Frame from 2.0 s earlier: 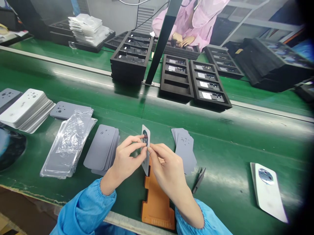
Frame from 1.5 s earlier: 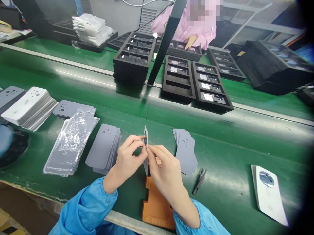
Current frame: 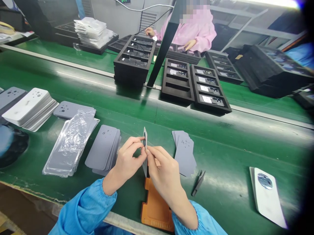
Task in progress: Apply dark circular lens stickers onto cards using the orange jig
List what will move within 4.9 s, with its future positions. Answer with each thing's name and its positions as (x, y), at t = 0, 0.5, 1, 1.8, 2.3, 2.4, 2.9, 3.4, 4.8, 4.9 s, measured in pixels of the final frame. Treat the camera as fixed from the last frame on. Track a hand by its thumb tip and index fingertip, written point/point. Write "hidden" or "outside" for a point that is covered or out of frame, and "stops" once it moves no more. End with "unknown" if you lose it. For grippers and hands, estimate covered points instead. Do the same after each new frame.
white phone back card with grey reverse: (145, 152) (148, 155) (150, 154) (148, 156) (149, 155) (148, 155) (145, 156) (146, 156) (147, 162) (148, 160)
dark round lens sticker with blue film: (145, 140) (145, 141) (149, 140) (145, 141) (147, 139) (146, 140) (143, 140) (143, 140) (140, 144) (140, 144)
left hand: (141, 148)/(146, 151) (142, 147)/(144, 151) (146, 147)/(150, 146) (140, 145)/(143, 148) (142, 145)/(147, 145) (144, 146)/(148, 143) (144, 146)/(146, 142) (140, 146)/(143, 147) (140, 144)/(139, 151) (139, 144)/(138, 151)
right hand: (151, 152)/(142, 150) (152, 151)/(145, 150) (156, 149)/(149, 147) (152, 149)/(147, 150) (155, 147)/(149, 147) (154, 148)/(148, 148) (150, 150)/(143, 149) (150, 150)/(144, 150) (149, 152)/(144, 155) (150, 150)/(145, 153)

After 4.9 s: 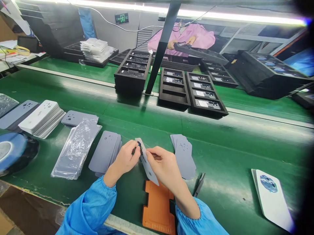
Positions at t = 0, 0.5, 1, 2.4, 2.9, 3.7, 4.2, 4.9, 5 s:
white phone back card with grey reverse: (146, 162) (147, 158) (141, 156) (150, 167) (179, 154) (150, 143) (146, 144) stops
dark round lens sticker with blue film: (139, 148) (140, 146) (135, 145) (146, 156) (120, 145) (133, 146) (142, 153) (142, 155) (139, 155)
left hand: (138, 147)/(137, 154) (136, 146)/(136, 152) (140, 144)/(132, 151) (142, 154)/(144, 164) (119, 142)/(128, 150) (127, 141)/(131, 139) (139, 148)/(140, 145) (140, 146)/(139, 150) (139, 146)/(136, 151)
right hand: (148, 152)/(143, 156) (151, 149)/(147, 151) (145, 153)/(139, 155) (159, 151)/(156, 165) (198, 141)/(190, 149) (158, 137)/(158, 132) (148, 151)/(146, 150) (147, 151)/(145, 152) (146, 153)/(142, 152)

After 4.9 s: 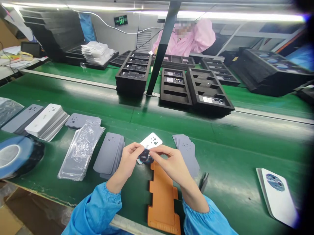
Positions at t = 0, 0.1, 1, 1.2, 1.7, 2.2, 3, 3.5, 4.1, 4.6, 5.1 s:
dark round lens sticker with blue film: (146, 156) (143, 157) (132, 148) (132, 149) (140, 157) (99, 220) hidden hidden hidden hidden hidden
clear backing strip of lens stickers: hidden hidden hidden hidden hidden (53, 200) (53, 200) (56, 196) outside outside outside
left hand: (144, 147)/(143, 152) (143, 147)/(139, 152) (136, 142)/(138, 146) (139, 147)/(137, 153) (145, 147)/(143, 159) outside/(109, 230) (33, 200)/(32, 199) (48, 192)/(52, 188) outside outside outside
right hand: (151, 152)/(148, 153) (150, 154)/(146, 153) (153, 152)/(149, 141) (147, 158)/(141, 148) (141, 162)/(135, 153) (112, 219)/(97, 212) outside outside outside outside outside

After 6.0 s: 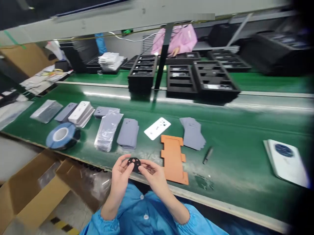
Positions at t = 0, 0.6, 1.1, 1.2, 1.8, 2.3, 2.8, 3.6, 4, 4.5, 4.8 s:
dark round lens sticker: (134, 164) (176, 147) stops
left hand: (134, 163)/(130, 156) (166, 143)/(165, 139) (169, 144)/(167, 142) (168, 144)/(167, 142) (168, 144)/(166, 142) (168, 145)/(166, 142) (168, 145)/(167, 142) (169, 145)/(167, 142) (166, 144)/(165, 141) (158, 133)/(152, 127) (156, 133)/(151, 124)
right hand: (138, 167)/(137, 162) (182, 145)/(178, 143) (182, 145)/(179, 142) (181, 145)/(178, 142) (181, 146)/(178, 141) (181, 147)/(179, 141) (182, 147)/(182, 141) (184, 148)/(181, 141) (183, 147)/(180, 141) (183, 147)/(177, 143) (183, 146)/(178, 142)

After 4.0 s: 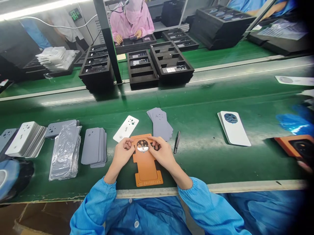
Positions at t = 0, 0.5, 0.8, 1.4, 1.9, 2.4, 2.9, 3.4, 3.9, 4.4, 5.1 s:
white phone back card with grey reverse: (126, 129) (126, 128) (123, 128) (124, 144) (141, 162) (143, 166) (140, 163) (137, 161) (135, 167) (113, 179) (107, 134)
dark round lens sticker: (142, 146) (142, 146) (142, 146) (142, 146) hidden hidden hidden hidden hidden (111, 163) (95, 126)
left hand: (134, 147)/(133, 143) (125, 137)/(119, 131) (123, 137)/(115, 129) (127, 161)/(122, 147) (137, 174)/(136, 160) (145, 185)/(148, 171) (147, 185)/(148, 171) (146, 183)/(147, 171) (144, 186)/(146, 170) (122, 170)/(126, 160) (105, 178)/(112, 169)
right hand: (150, 145)/(147, 139) (149, 146)/(143, 143) (149, 144)/(144, 142) (148, 136)/(147, 140) (143, 148)/(138, 137) (146, 151)/(139, 143) (142, 156)/(138, 143) (130, 162)/(134, 143) (144, 160)/(148, 145) (135, 176)/(131, 166) (130, 132)/(131, 126)

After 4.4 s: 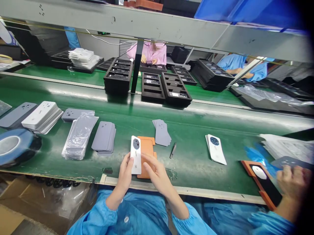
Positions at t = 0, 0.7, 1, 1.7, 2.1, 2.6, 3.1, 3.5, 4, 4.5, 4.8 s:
white phone back card with grey reverse: (136, 155) (128, 124) (136, 110) (121, 119) stops
dark round lens sticker: (136, 144) (127, 116) (134, 104) (106, 117) stops
dark round lens sticker: hidden hidden hidden (74, 183) (73, 183) (80, 190) (77, 192) (77, 191) (76, 192) (91, 186) (87, 187)
clear backing strip of lens stickers: (50, 182) (50, 182) (50, 182) (50, 182) (53, 182) (47, 189) (46, 187) (48, 184) (48, 184) (38, 194) (47, 187)
left hand: (133, 158)/(134, 153) (119, 160)/(122, 157) (89, 183)/(94, 179) (72, 186)/(72, 186) (67, 184)/(68, 185) (73, 196)/(75, 195) (72, 197)/(58, 195) (78, 195)/(78, 191) (77, 197)/(79, 192) (49, 202)/(54, 201) (77, 188)/(81, 189)
right hand: (145, 163)/(140, 156) (140, 132)/(141, 127) (142, 109)/(144, 107) (128, 129)/(131, 128) (94, 189)/(94, 189) (84, 190)/(86, 186) (85, 191)/(84, 192) (84, 189)/(83, 191) (84, 190)/(81, 193) (88, 188)/(87, 188) (96, 196)/(94, 195)

